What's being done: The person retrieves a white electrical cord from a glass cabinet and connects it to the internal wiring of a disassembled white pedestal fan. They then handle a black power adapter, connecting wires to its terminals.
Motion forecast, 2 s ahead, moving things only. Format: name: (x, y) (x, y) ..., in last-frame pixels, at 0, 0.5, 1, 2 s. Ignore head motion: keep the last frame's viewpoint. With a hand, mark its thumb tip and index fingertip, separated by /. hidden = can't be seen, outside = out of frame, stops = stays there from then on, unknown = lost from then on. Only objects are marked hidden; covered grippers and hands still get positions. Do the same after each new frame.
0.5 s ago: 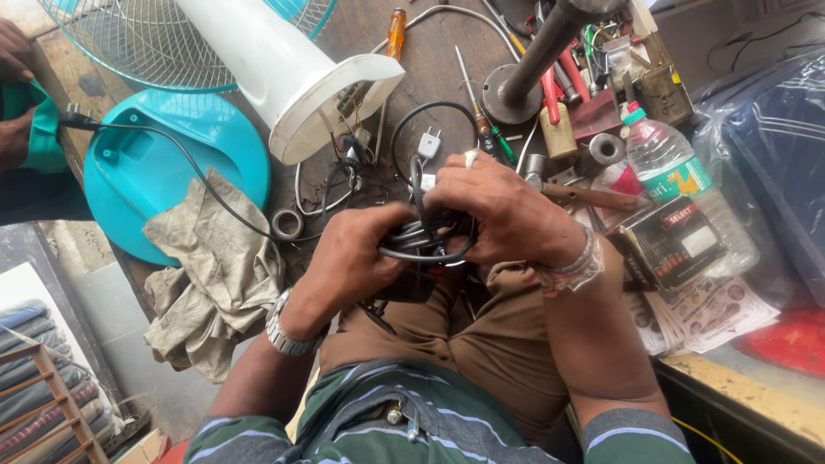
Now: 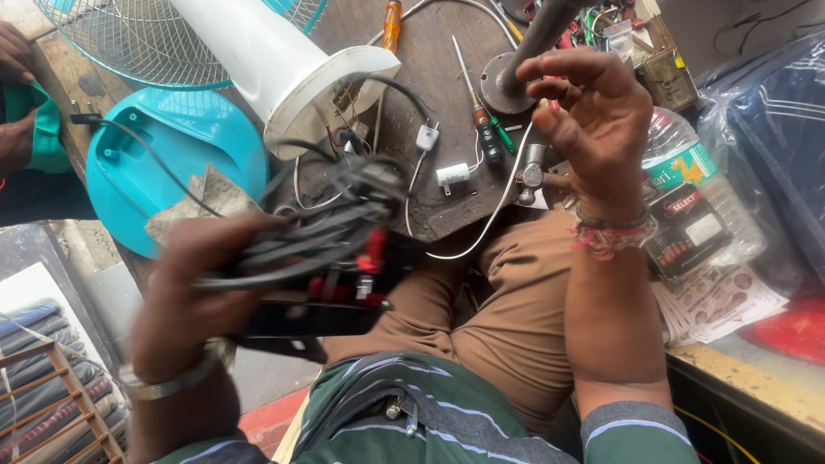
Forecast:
black power adapter with bundled black cable: (322, 273) (151, 208) (175, 207) (158, 206)
left hand: (282, 272)/(285, 233) (76, 154)/(89, 163) (132, 144)/(118, 145) (294, 141)/(269, 113)
right hand: (537, 114)/(547, 69) (521, 82)/(524, 67) (486, 113)/(487, 102) (463, 149)/(464, 128)

